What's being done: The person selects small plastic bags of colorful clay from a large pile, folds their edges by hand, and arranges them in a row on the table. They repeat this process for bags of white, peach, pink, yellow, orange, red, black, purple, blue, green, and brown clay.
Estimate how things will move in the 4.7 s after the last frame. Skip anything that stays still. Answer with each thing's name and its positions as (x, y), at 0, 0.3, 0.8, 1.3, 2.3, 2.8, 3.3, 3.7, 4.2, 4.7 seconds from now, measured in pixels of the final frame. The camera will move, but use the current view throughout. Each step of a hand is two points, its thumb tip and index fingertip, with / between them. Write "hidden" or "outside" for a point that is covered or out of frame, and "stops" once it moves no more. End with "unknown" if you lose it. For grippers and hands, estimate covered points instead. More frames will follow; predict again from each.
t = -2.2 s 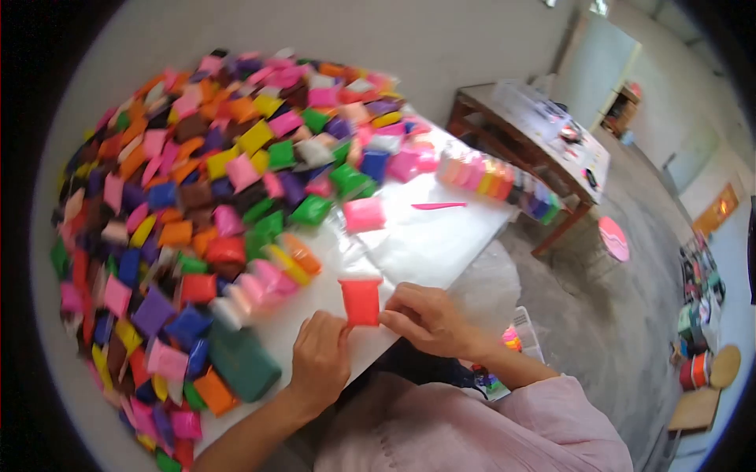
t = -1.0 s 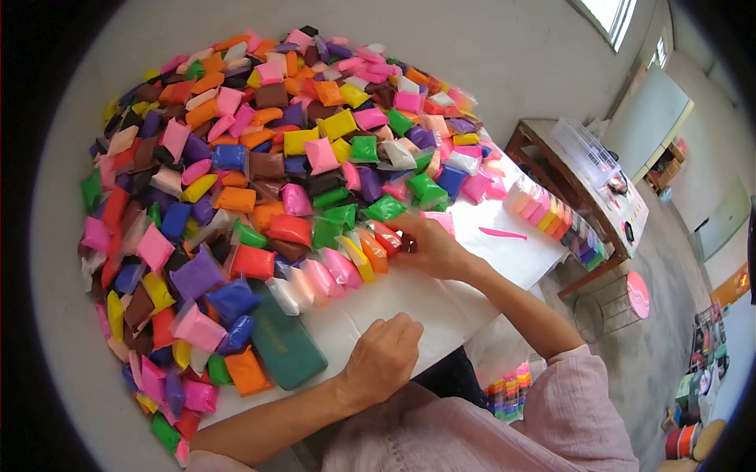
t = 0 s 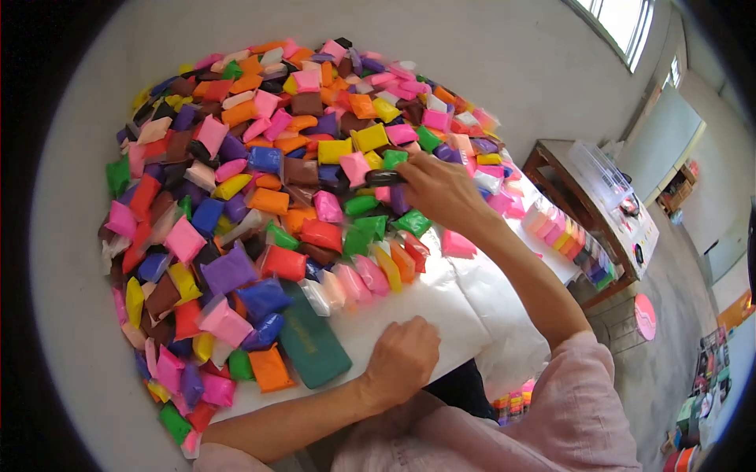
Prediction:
black clay bag: (384, 178) (446, 317) (453, 318) (453, 318) (463, 323) (457, 239) (426, 241) stops
left hand: (435, 346)/(434, 336) (439, 343)/(422, 313) (437, 341)/(433, 326) (433, 338)/(435, 331) (438, 346)/(440, 341) (438, 342)/(444, 319) (435, 346)/(443, 331) (436, 351)/(440, 341) stops
right hand: (406, 187)/(400, 169) (471, 320)/(467, 305) (472, 325)/(463, 307) (459, 344)/(470, 336) (473, 354)/(465, 326) (461, 260)/(450, 222) (437, 261)/(421, 231) (432, 263)/(419, 228) (506, 370)/(515, 357) outside

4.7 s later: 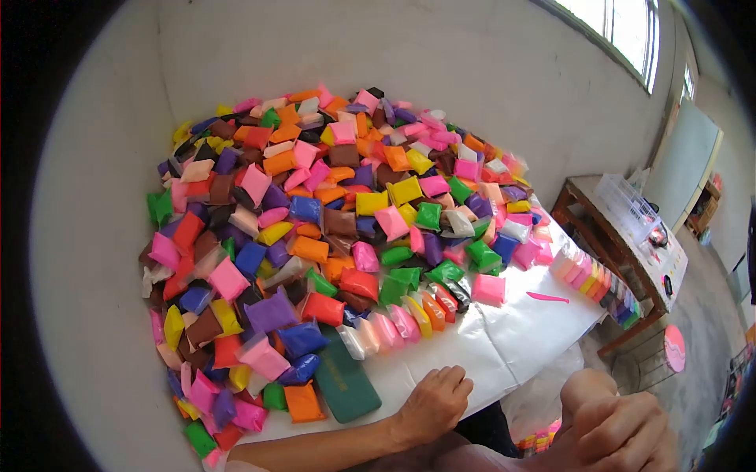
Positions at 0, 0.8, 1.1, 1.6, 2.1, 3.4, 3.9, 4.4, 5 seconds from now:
brown clay bag: hidden hidden hidden (385, 175) (383, 176) (480, 357) (484, 369) (480, 366) (489, 376)
left hand: (462, 398)/(466, 389) (461, 398)/(468, 385) (461, 398)/(467, 388) (462, 399)/(467, 389) (461, 399)/(464, 389) (463, 377)/(454, 349) (466, 386)/(467, 376) (462, 387)/(464, 382) (463, 396)/(464, 396)
right hand: outside (380, 166)/(387, 154) (383, 162)/(390, 147) (398, 176)/(400, 158) (388, 185)/(388, 183) (492, 362)/(474, 341) (490, 393)/(502, 372) (487, 387)/(498, 384) (494, 400)/(503, 378)

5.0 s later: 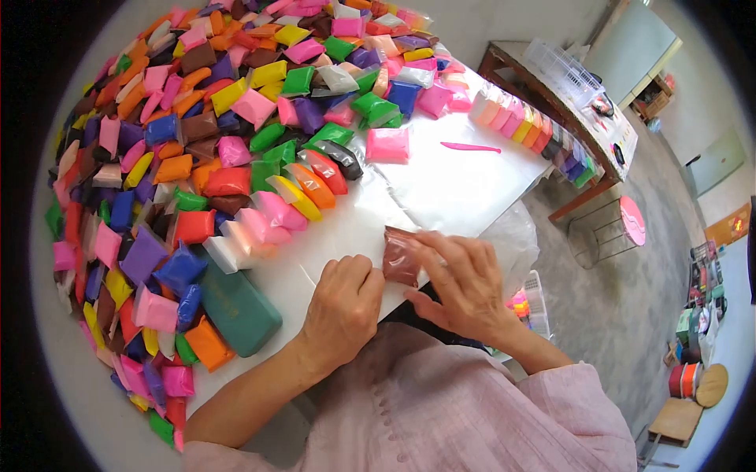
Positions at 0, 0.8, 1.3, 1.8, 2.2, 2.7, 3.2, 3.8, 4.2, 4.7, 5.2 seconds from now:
brown clay bag: (403, 256) (394, 276) (402, 254) (407, 262) (403, 252) (372, 268) (365, 280) (368, 283) (362, 281) (362, 279) (356, 280)
left hand: (375, 289)/(374, 289) (371, 286)/(374, 282) (371, 285)/(375, 281) (374, 289)/(372, 291) (371, 288)/(375, 285) (371, 267)/(375, 247) (372, 272)/(382, 269) (366, 274)/(372, 278) stops
right hand: (417, 287)/(418, 257) (400, 306)/(389, 255) (406, 317)/(389, 267) (405, 305)/(418, 293) (414, 281)/(423, 284) (395, 296)/(401, 290) (392, 262)/(385, 253) (399, 259)/(407, 253) (388, 271)/(394, 262) (385, 265)/(393, 257) (383, 275)/(388, 265)

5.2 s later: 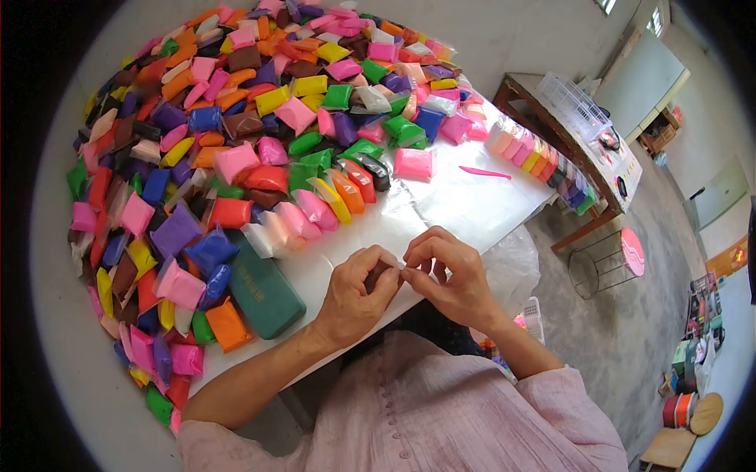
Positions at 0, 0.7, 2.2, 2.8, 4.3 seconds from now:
left hand: (393, 268)/(393, 273) (396, 259)/(394, 277) (394, 260)/(393, 278) (391, 268)/(389, 276) (389, 266)/(391, 257)
right hand: (407, 272)/(413, 264) (402, 275)/(407, 271) (403, 284)/(404, 276) (407, 279)/(404, 279) (401, 289)/(406, 277)

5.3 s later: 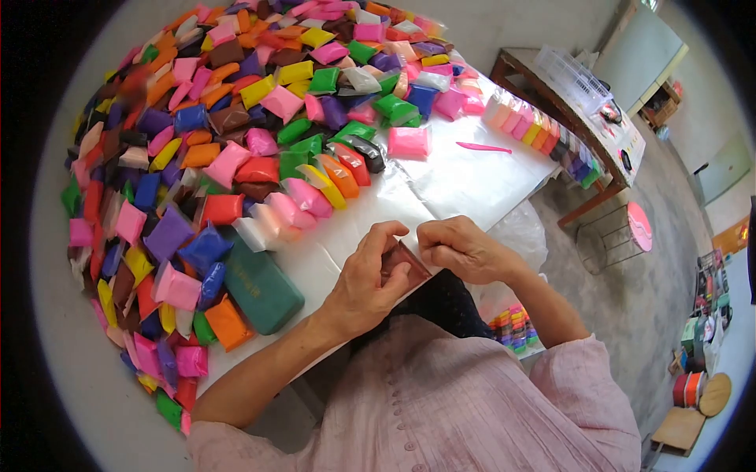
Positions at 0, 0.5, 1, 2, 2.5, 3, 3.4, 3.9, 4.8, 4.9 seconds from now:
brown clay bag: (403, 265) (395, 262) (395, 262) (393, 264) (384, 251) (416, 145) (391, 138) (380, 144) stops
left hand: (400, 265)/(401, 231) (394, 259)/(387, 224) (397, 262)/(389, 225) (394, 264)/(387, 224) (383, 247)/(365, 209) (390, 251)/(374, 211) (388, 256)/(382, 221) (388, 258)/(388, 224) (392, 263)/(398, 238) (395, 267)/(403, 244)
right hand: (428, 255)/(430, 253) (457, 206)/(455, 231) (427, 251)/(429, 243) (462, 223)/(474, 232) (394, 278)/(403, 267) (414, 160)/(429, 151) (395, 153)/(405, 140) (396, 166)/(386, 143) (426, 153)/(425, 131) (422, 151)/(422, 130)

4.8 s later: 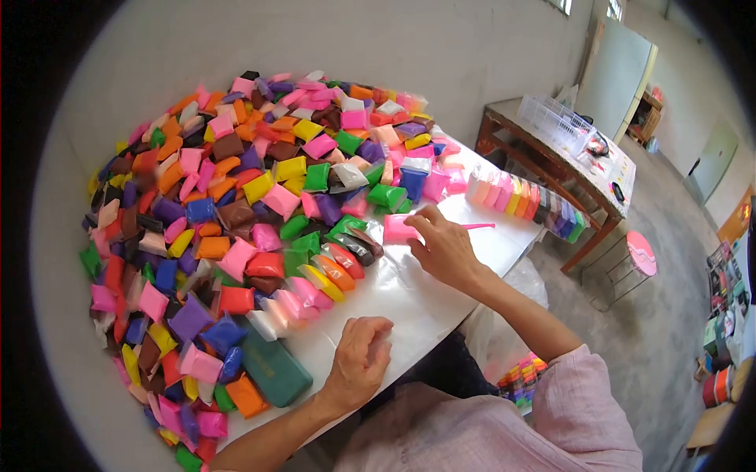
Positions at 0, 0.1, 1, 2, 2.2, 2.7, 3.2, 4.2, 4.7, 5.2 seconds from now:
purple clay bag: (327, 208) (327, 208) (327, 208) (327, 208) (327, 208) (319, 204) (403, 239) (417, 288) stops
pink clay bag: (400, 229) (400, 229) (395, 225) (416, 223) (421, 227) stops
left hand: (385, 347)/(388, 326) (388, 350)/(392, 332) (427, 343)/(431, 328) (426, 324)/(425, 316) (426, 323)/(426, 316) (425, 325)/(424, 316) (423, 310)/(410, 294) (412, 310)/(410, 310) (413, 313)/(411, 313) (415, 316)/(413, 316)
right hand: (411, 243)/(409, 223) (408, 240)/(406, 221) (414, 241)/(415, 229) (433, 234)/(433, 220) (432, 218)/(430, 210) (314, 218)/(326, 199) (416, 230)/(414, 218) (433, 308)/(438, 297) (442, 306)/(448, 304) (433, 318)/(418, 290)

